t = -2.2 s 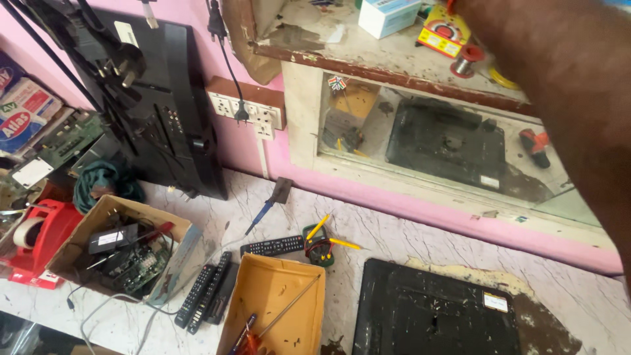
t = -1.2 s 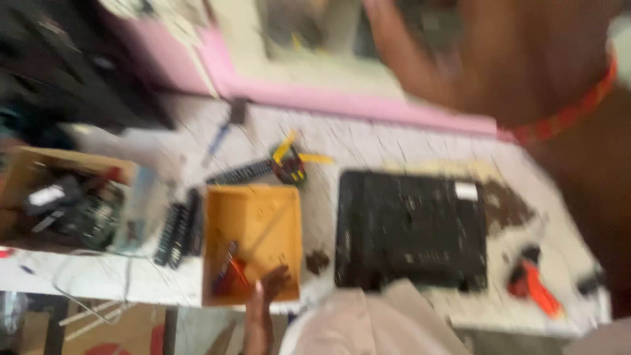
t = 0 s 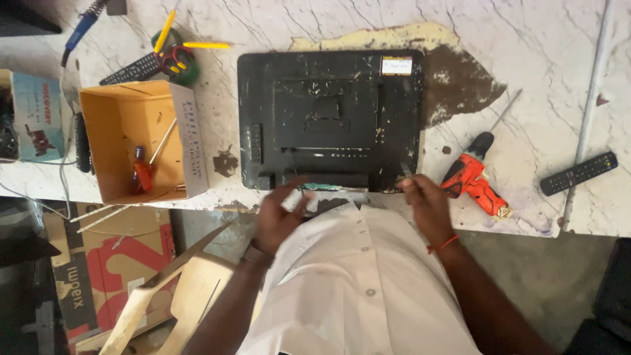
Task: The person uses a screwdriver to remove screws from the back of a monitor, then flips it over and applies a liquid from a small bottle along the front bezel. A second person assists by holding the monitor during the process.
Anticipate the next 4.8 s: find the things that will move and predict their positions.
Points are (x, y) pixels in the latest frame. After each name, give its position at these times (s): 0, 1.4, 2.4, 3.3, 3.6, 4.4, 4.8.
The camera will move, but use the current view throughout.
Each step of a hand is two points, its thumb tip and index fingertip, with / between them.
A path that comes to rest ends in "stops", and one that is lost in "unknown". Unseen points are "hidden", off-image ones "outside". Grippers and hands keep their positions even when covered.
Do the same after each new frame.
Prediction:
black flat-screen monitor: (329, 120) (329, 92) (329, 85) (328, 72) (334, 72) (342, 70) (340, 70)
small green-handled screwdriver: (408, 176) (423, 180) (422, 157) (409, 149) (422, 159) (409, 158) (405, 155)
left hand: (307, 196)/(303, 181) (369, 158)/(372, 124) (379, 147)/(380, 134) (378, 150)/(378, 130) (377, 151)/(379, 131) (377, 147)/(378, 128) (376, 145)/(377, 127)
right hand: (405, 184)/(402, 189) (417, 179)/(416, 170) (415, 154)/(413, 145) (407, 163)/(407, 141) (415, 155)/(410, 142) (404, 159)/(404, 148) (403, 152)/(402, 143)

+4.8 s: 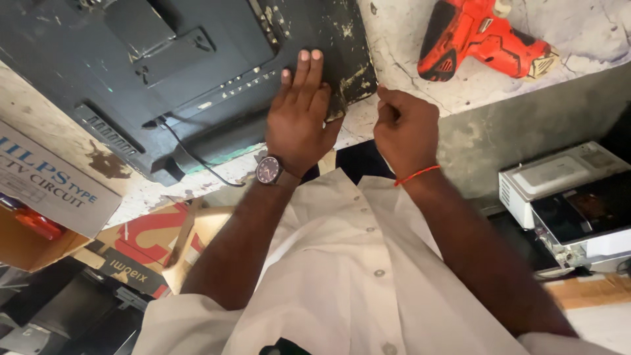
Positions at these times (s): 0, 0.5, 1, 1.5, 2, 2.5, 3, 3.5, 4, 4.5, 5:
black flat-screen monitor: (185, 55) (180, 60) (182, 60) (181, 48) (183, 52) (178, 55) (177, 54) (180, 54) (183, 51) (189, 48) (193, 44)
small green-handled screwdriver: (388, 106) (377, 102) (390, 94) (380, 121) (381, 125) (371, 123) (383, 115) (382, 115) (377, 79) (372, 34) hidden
left hand: (337, 111)/(325, 85) (335, 113)/(322, 85) (336, 116)/(325, 88) (334, 129)/(323, 103) (332, 133)/(321, 105) (331, 134)/(319, 107) (331, 133)/(320, 108) (330, 133)/(317, 109) (333, 135)/(318, 113) (337, 139)/(322, 118) (339, 139)/(324, 120)
right hand: (384, 104)/(379, 87) (376, 101)/(371, 86) (385, 96)/(379, 87) (380, 129)/(372, 109) (379, 128)/(371, 108) (369, 121)/(366, 106) (377, 115)/(368, 105) (379, 116)/(370, 107) (365, 94)/(363, 79) (360, 31)/(353, 17) (356, 20)/(352, 3)

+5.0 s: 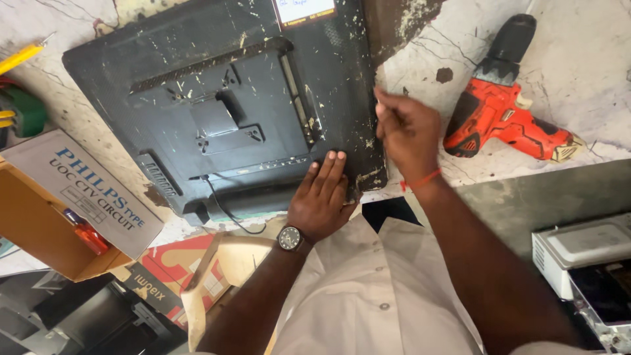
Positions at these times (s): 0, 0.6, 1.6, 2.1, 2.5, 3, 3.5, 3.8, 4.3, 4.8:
black flat-screen monitor: (237, 111) (239, 111) (245, 108) (278, 102) (270, 110) (293, 102) (287, 100) (292, 107) (267, 131) (183, 123)
small green-handled screwdriver: hidden hidden (400, 33) (431, 129) hidden hidden hidden (480, 167) hidden hidden
left hand: (356, 196)/(343, 178) (356, 194)/(345, 179) (358, 196)/(349, 182) (371, 194)/(364, 185) (343, 210)/(332, 187) (193, 182)/(194, 166) (184, 168)/(211, 158) (192, 166)/(211, 162) (151, 205)/(171, 207) (57, 283)/(80, 291)
right hand: (377, 103)/(374, 88) (373, 58)/(370, 42) (392, 40)/(395, 23) (417, 125)/(423, 123) (432, 129)/(430, 130) (453, 142)/(448, 145) (449, 132)/(442, 140) (485, 125)/(478, 130) (454, 111)/(465, 117) (368, 97)/(370, 108)

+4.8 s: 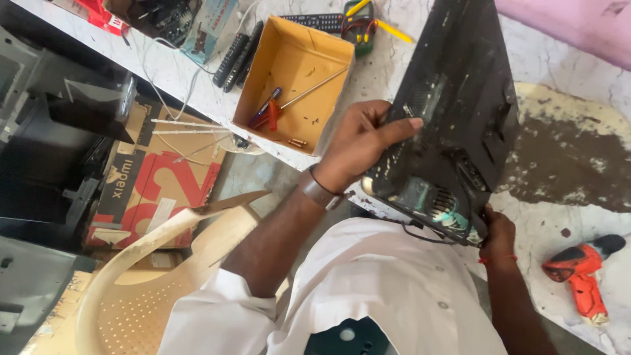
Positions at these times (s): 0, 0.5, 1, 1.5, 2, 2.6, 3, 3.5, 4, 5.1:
black flat-screen monitor: (452, 118) (473, 119) (490, 115) (569, 128) outside outside outside (584, 118) (595, 124) outside
small green-handled screwdriver: hidden hidden (492, 218) (538, 217) (620, 242) (604, 242) (592, 242) (566, 237) (564, 239) outside
left hand: (417, 125)/(397, 140) (464, 143)/(427, 161) (494, 161)/(445, 174) (519, 189)/(478, 188) (550, 263)/(552, 197) (570, 268)/(584, 206) (567, 253)/(577, 178) (523, 230)/(517, 166) (525, 234)/(538, 175) (628, 316)/outside
right hand: (489, 205)/(482, 211) (497, 190)/(488, 200) (495, 187)/(490, 198) (549, 188)/(542, 188) (629, 238)/(601, 217) (625, 250)/(592, 213) (598, 258)/(594, 226) (574, 249)/(568, 228) (577, 264)/(578, 231) outside

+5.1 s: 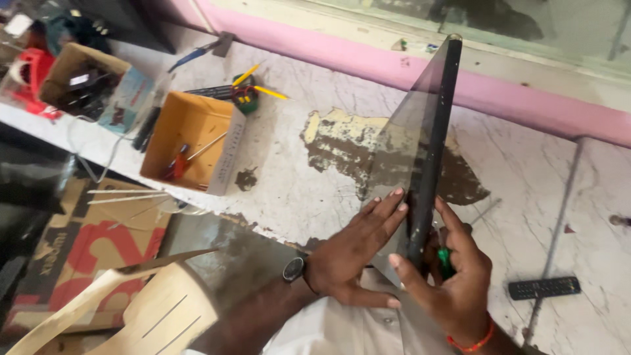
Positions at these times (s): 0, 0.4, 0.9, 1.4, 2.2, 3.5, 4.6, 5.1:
black flat-screen monitor: (414, 163) (387, 183) (371, 180) (335, 151) (317, 167) (293, 176) (298, 175) (292, 180)
small green-handled screwdriver: (444, 256) (417, 280) (440, 221) (462, 166) (338, 213) (251, 162) (245, 147) (261, 149)
left hand: (395, 294)/(394, 203) (394, 102)/(400, 70) (348, 63)/(363, 70) (235, 101)/(244, 104) (228, 121)/(254, 122) (249, 126)/(275, 119) (252, 124)/(278, 116) (251, 128)/(273, 122)
right hand: (397, 260)/(435, 199) (376, 280)/(425, 225) (402, 261)/(424, 253) (422, 157)/(439, 147) (331, 206)/(332, 187) (245, 149)/(239, 140) (253, 157)/(236, 133) (257, 148)/(250, 133)

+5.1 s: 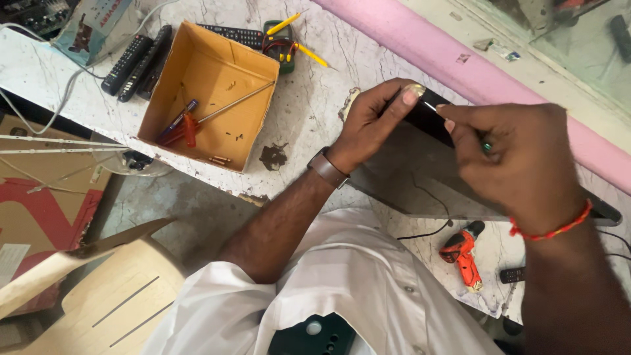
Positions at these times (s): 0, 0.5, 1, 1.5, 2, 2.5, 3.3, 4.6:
black flat-screen monitor: (454, 173) (462, 173) (469, 172) (479, 169) (483, 175) (487, 177) (475, 177) (486, 171)
small green-handled screwdriver: (471, 136) (454, 115) (444, 116) (478, 131) (473, 168) (438, 144) (452, 126) (445, 129)
left hand: (410, 96)/(424, 95) (424, 102)/(423, 101) (411, 104)/(415, 105) (405, 106)/(410, 106) (410, 110)/(420, 110) (413, 110)/(423, 113) (408, 106)/(421, 105) (395, 156)/(400, 118)
right hand: (461, 132)/(448, 110) (471, 120)/(447, 108) (457, 117)/(438, 113) (491, 138)/(471, 121) (455, 155)/(452, 134) (441, 174)/(437, 136) (474, 133)/(449, 122) (456, 136)/(438, 133)

